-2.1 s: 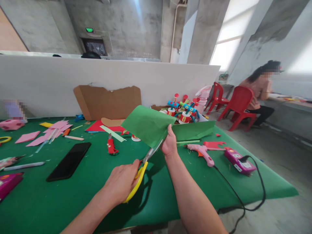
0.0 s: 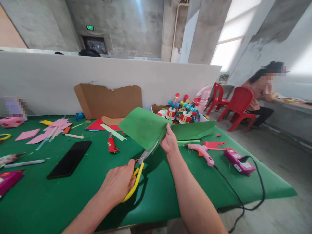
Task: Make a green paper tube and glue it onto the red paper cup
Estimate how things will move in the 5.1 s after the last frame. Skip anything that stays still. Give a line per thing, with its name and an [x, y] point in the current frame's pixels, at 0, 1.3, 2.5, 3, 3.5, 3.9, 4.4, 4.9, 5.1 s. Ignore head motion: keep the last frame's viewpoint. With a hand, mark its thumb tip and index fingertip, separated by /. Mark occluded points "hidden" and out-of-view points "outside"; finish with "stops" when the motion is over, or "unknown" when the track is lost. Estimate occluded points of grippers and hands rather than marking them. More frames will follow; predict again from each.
scissors with yellow and red handles: [139, 164] [141, 162] [141, 151] stops
left hand: [130, 175]/[132, 170] [133, 170]/[136, 164] [136, 154]/[136, 152] stops
right hand: [166, 124]/[159, 121] [164, 124]/[157, 121] [156, 131]/[159, 132] [154, 136]/[155, 132] [153, 137]/[154, 130] [153, 136]/[154, 130] [154, 135]/[154, 129] [156, 133]/[157, 125] [155, 133]/[156, 126]

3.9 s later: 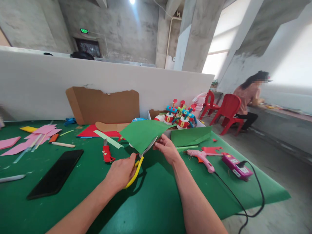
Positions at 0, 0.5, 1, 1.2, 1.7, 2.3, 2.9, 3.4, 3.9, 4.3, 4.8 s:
left hand: [133, 165]/[134, 161] [133, 165]/[134, 160] [132, 165]/[133, 162] [133, 165]/[133, 162] [133, 164]/[133, 162] [133, 165]/[133, 162] [131, 163]/[132, 162] [133, 163]/[131, 162] [136, 160]/[133, 157] [130, 161]/[127, 159] [129, 162]/[126, 161]
right hand: [153, 143]/[153, 137] [154, 142]/[154, 135] [156, 140]/[157, 132] [155, 140]/[156, 132] [155, 140]/[156, 132] [154, 140]/[156, 133] [160, 136]/[160, 133] [159, 137]/[161, 135] [158, 139]/[160, 136] [154, 140]/[156, 137] [151, 141]/[153, 137]

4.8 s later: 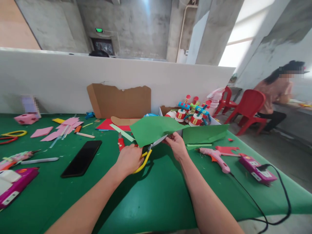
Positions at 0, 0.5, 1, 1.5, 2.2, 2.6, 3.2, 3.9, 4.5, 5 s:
left hand: [142, 155]/[139, 154] [141, 156]/[140, 154] [141, 156]/[141, 155] [141, 156]/[141, 154] [140, 155]/[142, 152] [140, 155]/[141, 151] [140, 154]/[142, 149] [140, 152]/[141, 148] [139, 154]/[142, 145] [140, 153]/[141, 148]
right hand: [163, 137]/[165, 133] [161, 137]/[162, 132] [161, 137]/[163, 132] [161, 137]/[163, 132] [165, 135]/[166, 132] [165, 136]/[166, 131] [164, 137]/[165, 131] [169, 133]/[170, 131] [164, 137]/[165, 132] [165, 136]/[165, 132]

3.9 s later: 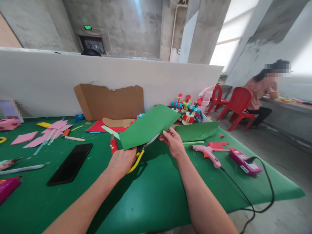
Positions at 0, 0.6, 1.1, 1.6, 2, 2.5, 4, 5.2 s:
right hand: [161, 132]/[162, 129] [156, 136]/[157, 131] [157, 135]/[158, 131] [159, 133]/[161, 130] [156, 135]/[157, 132] [155, 136]/[157, 132] [157, 135]/[158, 131] [157, 135]/[159, 130]

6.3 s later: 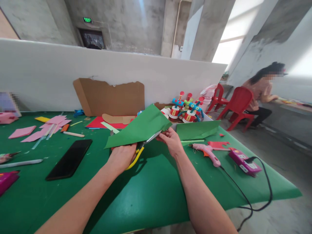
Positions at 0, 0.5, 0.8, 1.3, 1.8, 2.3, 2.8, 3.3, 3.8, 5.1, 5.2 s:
large green paper sheet: [143, 126] [141, 128] [141, 127] [141, 128] [141, 128] [140, 128] [139, 128] [139, 129] [137, 129] stops
right hand: [157, 133]/[159, 128] [163, 128]/[164, 132] [161, 130]/[162, 131] [160, 132]/[161, 131] [160, 132]/[161, 131] [159, 132]/[161, 129] [158, 133]/[159, 129] [159, 133]/[160, 129] [159, 132]/[159, 134] stops

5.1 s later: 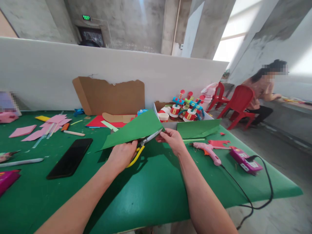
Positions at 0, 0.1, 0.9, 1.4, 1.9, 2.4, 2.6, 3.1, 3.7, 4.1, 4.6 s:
scissors with yellow and red handles: [142, 146] [142, 146] [142, 146] [142, 146] [137, 138] [101, 179] [119, 180] [119, 176] stops
large green paper sheet: [136, 129] [136, 129] [135, 130] [135, 130] [118, 134] stops
narrow green paper strip: hidden hidden hidden hidden [149, 139] [168, 151] [167, 177] [155, 175] [188, 129] [192, 129] [189, 134]
left hand: [134, 149]/[134, 145] [133, 148]/[134, 145] [134, 149]/[134, 145] [134, 149]/[134, 147] [130, 144]/[126, 144] [97, 184]/[95, 186] [111, 186]/[110, 183] [166, 169]/[164, 169] [152, 192]/[145, 207] [129, 164]/[128, 169] [127, 143]/[124, 139]
right hand: [158, 132]/[157, 134] [159, 131]/[158, 132] [158, 133]/[157, 134] [159, 132]/[157, 133] [163, 129]/[163, 131] [191, 114]/[190, 116] [180, 116]/[182, 118] [165, 133]/[163, 136] [201, 108]/[203, 112] [203, 122]/[206, 123] [195, 126]/[192, 124]

